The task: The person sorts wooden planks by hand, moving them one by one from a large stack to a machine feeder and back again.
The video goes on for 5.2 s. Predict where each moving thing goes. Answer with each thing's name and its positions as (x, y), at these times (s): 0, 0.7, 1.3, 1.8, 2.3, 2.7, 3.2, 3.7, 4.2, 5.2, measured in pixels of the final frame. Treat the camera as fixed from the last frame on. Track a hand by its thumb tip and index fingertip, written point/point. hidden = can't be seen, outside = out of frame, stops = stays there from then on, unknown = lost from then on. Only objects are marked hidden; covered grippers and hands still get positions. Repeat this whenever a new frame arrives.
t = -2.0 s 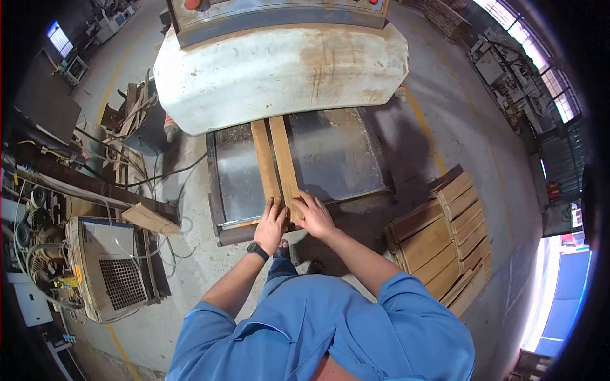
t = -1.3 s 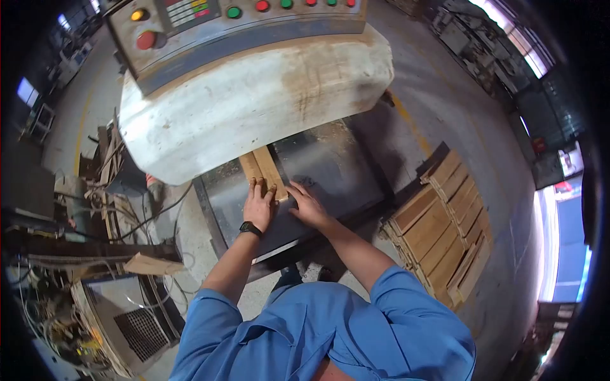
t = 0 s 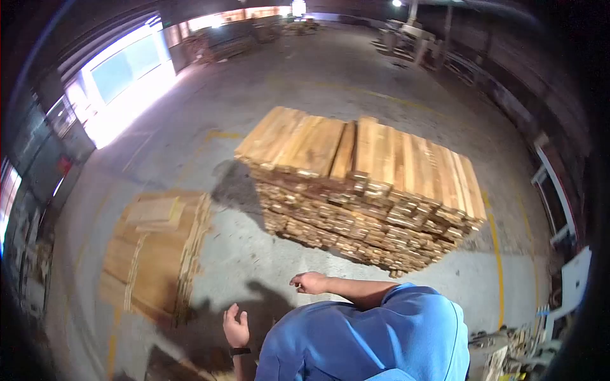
brown wooden plank: (343, 150) (343, 150) (345, 149) (339, 158) (334, 161) (317, 152) (328, 161) (268, 184) (184, 374) outside
tan wooden plank: (365, 148) (365, 148) (363, 143) (361, 152) (358, 159) (368, 162) (373, 167) (320, 168) (212, 284) outside
left hand: (242, 314)/(235, 307) (303, 220)/(302, 211) (340, 176)/(331, 172) (328, 185)/(327, 183) (325, 171)/(326, 180) (307, 166)/(323, 165) (320, 179)/(335, 175) (284, 219)/(288, 202) outside/(203, 369) outside
right hand: (298, 292)/(292, 285) (357, 230)/(361, 223) (355, 169)/(369, 158) (358, 187)/(371, 177) (362, 174)/(359, 183) (373, 186)/(357, 181) (390, 185)/(371, 190) (340, 203)/(340, 201) (255, 298)/(253, 296) outside

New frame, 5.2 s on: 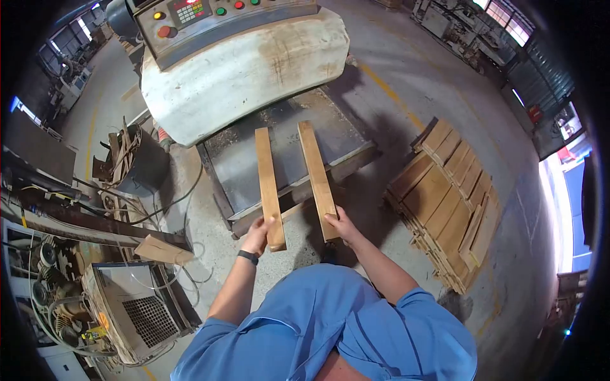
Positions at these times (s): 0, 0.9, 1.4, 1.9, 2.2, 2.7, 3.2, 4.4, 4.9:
brown wooden plank: (268, 188) (278, 142) (262, 123) (261, 115) (263, 115) (263, 115) hidden hidden hidden
tan wooden plank: (317, 179) (310, 134) (293, 112) (288, 106) (289, 105) (289, 105) hidden hidden hidden
left hand: (270, 216)/(272, 214) (300, 192)/(298, 174) (270, 139)/(266, 123) (267, 120)/(264, 106) (304, 135)/(306, 122) (379, 220)/(387, 215) (390, 355)/(397, 356) outside outside
right hand: (325, 215)/(328, 206) (337, 177)/(330, 164) (309, 124)/(302, 120) (299, 118)/(293, 108) (319, 131)/(318, 121) (382, 262)/(386, 257) (336, 366)/(341, 366) outside outside

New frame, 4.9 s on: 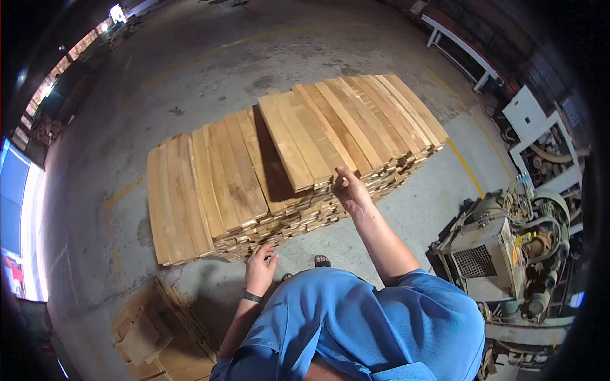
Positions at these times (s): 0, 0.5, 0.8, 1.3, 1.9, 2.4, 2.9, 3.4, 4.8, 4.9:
light wooden plank: (284, 143) (282, 179) (276, 178) (260, 186) (253, 187) (258, 188) (257, 217) (244, 378) outside outside
light wooden plank: (300, 139) (300, 179) (294, 178) (276, 180) (269, 184) (272, 181) (273, 206) (244, 369) outside outside
light wooden plank: (316, 136) (316, 183) (307, 183) (279, 179) (269, 179) (290, 179) (301, 205) outside outside outside
left hand: (276, 256)/(272, 244) (290, 224)/(289, 221) (286, 227)/(286, 219) (272, 228)/(263, 226) (271, 225)/(273, 222) (278, 223)/(280, 218) (290, 254)/(284, 251) outside/(296, 380) outside outside
right hand: (340, 167)/(339, 169) (325, 227)/(319, 226) (312, 224)/(315, 216) (315, 213)/(331, 195) (298, 223)/(310, 214) (303, 217)/(304, 212) (318, 250)/(307, 238) (312, 355)/(293, 352) outside outside

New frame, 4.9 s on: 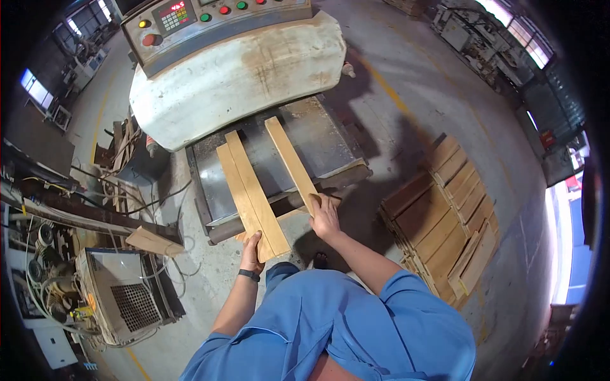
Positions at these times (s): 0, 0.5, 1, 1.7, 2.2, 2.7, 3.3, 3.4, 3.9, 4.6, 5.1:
light wooden plank: (241, 200) (234, 188) (232, 184) (235, 193) (226, 196) (220, 192) (241, 175) (236, 162) (228, 130) stops
light wooden plank: (256, 192) (249, 182) (248, 182) (270, 178) (270, 171) (257, 143) (257, 141) (257, 141) (261, 140) (255, 132) (255, 132)
light wooden plank: (292, 164) (272, 129) (261, 120) (261, 117) (261, 117) (261, 117) hidden hidden hidden hidden hidden
left hand: (258, 233)/(262, 229) (252, 225)/(257, 225) (249, 222)/(248, 228) (232, 223)/(258, 221) (235, 229)/(246, 219) (222, 224)/(238, 216) (258, 227)/(255, 221) (256, 228)/(253, 222) (246, 217)/(249, 214) (243, 205)/(246, 203) (293, 229)/(297, 225)
right hand: (312, 218)/(314, 194) (285, 169)/(287, 149) (272, 150)/(277, 135) (292, 208)/(288, 218) (288, 235)/(295, 204) (260, 186)/(261, 169) (269, 234)/(256, 211) (261, 208)/(255, 185) (263, 170)/(263, 173) (265, 150)/(263, 151) (341, 250)/(341, 246)

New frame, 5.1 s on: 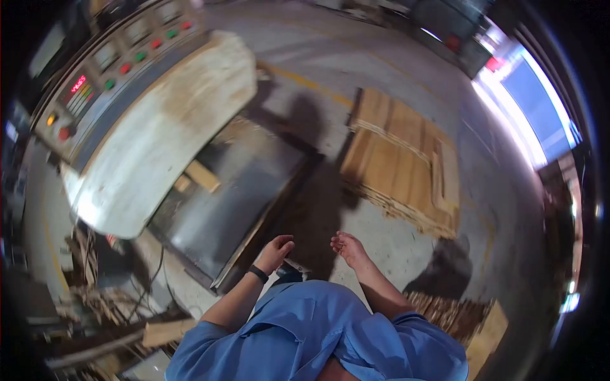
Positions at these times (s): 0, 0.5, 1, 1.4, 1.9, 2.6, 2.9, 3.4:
left hand: (292, 242)/(291, 237) (392, 320)/(393, 317) (423, 355)/(423, 352) (433, 373)/(432, 370) outside outside stops
right hand: (340, 236)/(337, 233) (401, 342)/(400, 338) outside outside outside outside stops

